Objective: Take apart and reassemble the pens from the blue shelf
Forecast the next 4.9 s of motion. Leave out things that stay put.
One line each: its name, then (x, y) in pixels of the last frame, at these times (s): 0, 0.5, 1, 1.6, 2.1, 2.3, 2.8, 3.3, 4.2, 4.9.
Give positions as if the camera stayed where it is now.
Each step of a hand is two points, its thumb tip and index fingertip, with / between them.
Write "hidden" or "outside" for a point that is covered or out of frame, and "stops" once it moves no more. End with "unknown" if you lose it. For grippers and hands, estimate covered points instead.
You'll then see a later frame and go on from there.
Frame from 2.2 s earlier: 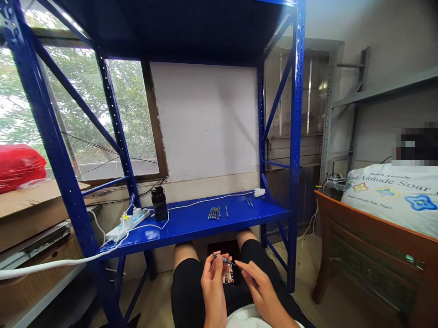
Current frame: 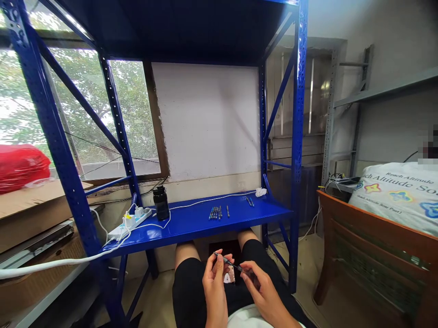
grey and black pen: (231, 263) (236, 261) (239, 265) (240, 266) (238, 265) (237, 265) (237, 264) (235, 264) stops
left hand: (221, 257)/(221, 252) (230, 258)/(231, 253) (230, 259)/(232, 255) (229, 259)/(234, 254) (229, 259)/(232, 254) (228, 258)/(231, 254) (225, 257)/(228, 254) (226, 258)/(228, 253) (222, 258)/(224, 253) (219, 257)/(221, 254)
right hand: (244, 274)/(238, 270) (248, 270)/(243, 265) (249, 271)/(245, 276) (246, 274)/(245, 280) (248, 271)/(244, 278) (247, 271)/(245, 280) (248, 270)/(245, 277) (250, 268)/(246, 284) (247, 270)/(244, 270) (247, 269)/(244, 273)

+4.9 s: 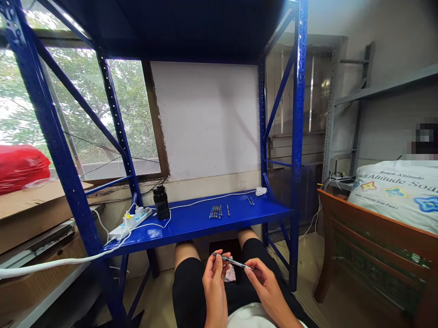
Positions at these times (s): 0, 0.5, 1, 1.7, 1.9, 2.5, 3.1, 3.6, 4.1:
right hand: (246, 268)/(244, 271) (247, 267)/(246, 277) (246, 268)/(249, 285) (250, 266)/(250, 288) (248, 267)/(245, 279) (249, 266)/(248, 284) (244, 270)/(244, 282) (250, 269)/(252, 291) (243, 273)/(242, 277)

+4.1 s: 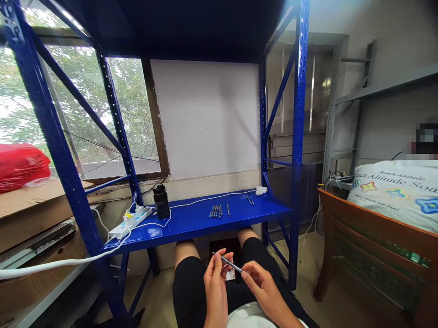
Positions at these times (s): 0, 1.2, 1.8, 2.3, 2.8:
grey and black pen: (229, 263) (245, 220) (241, 230) (239, 207) (225, 210)
left hand: (220, 255)/(225, 252) (276, 306)/(273, 292) (272, 299)/(270, 290) (269, 300)/(269, 292) (269, 301)/(268, 296)
right hand: (243, 272)/(241, 276) (260, 207)/(261, 219) (253, 215)/(249, 225) (233, 205)/(234, 203) (224, 217)/(224, 211)

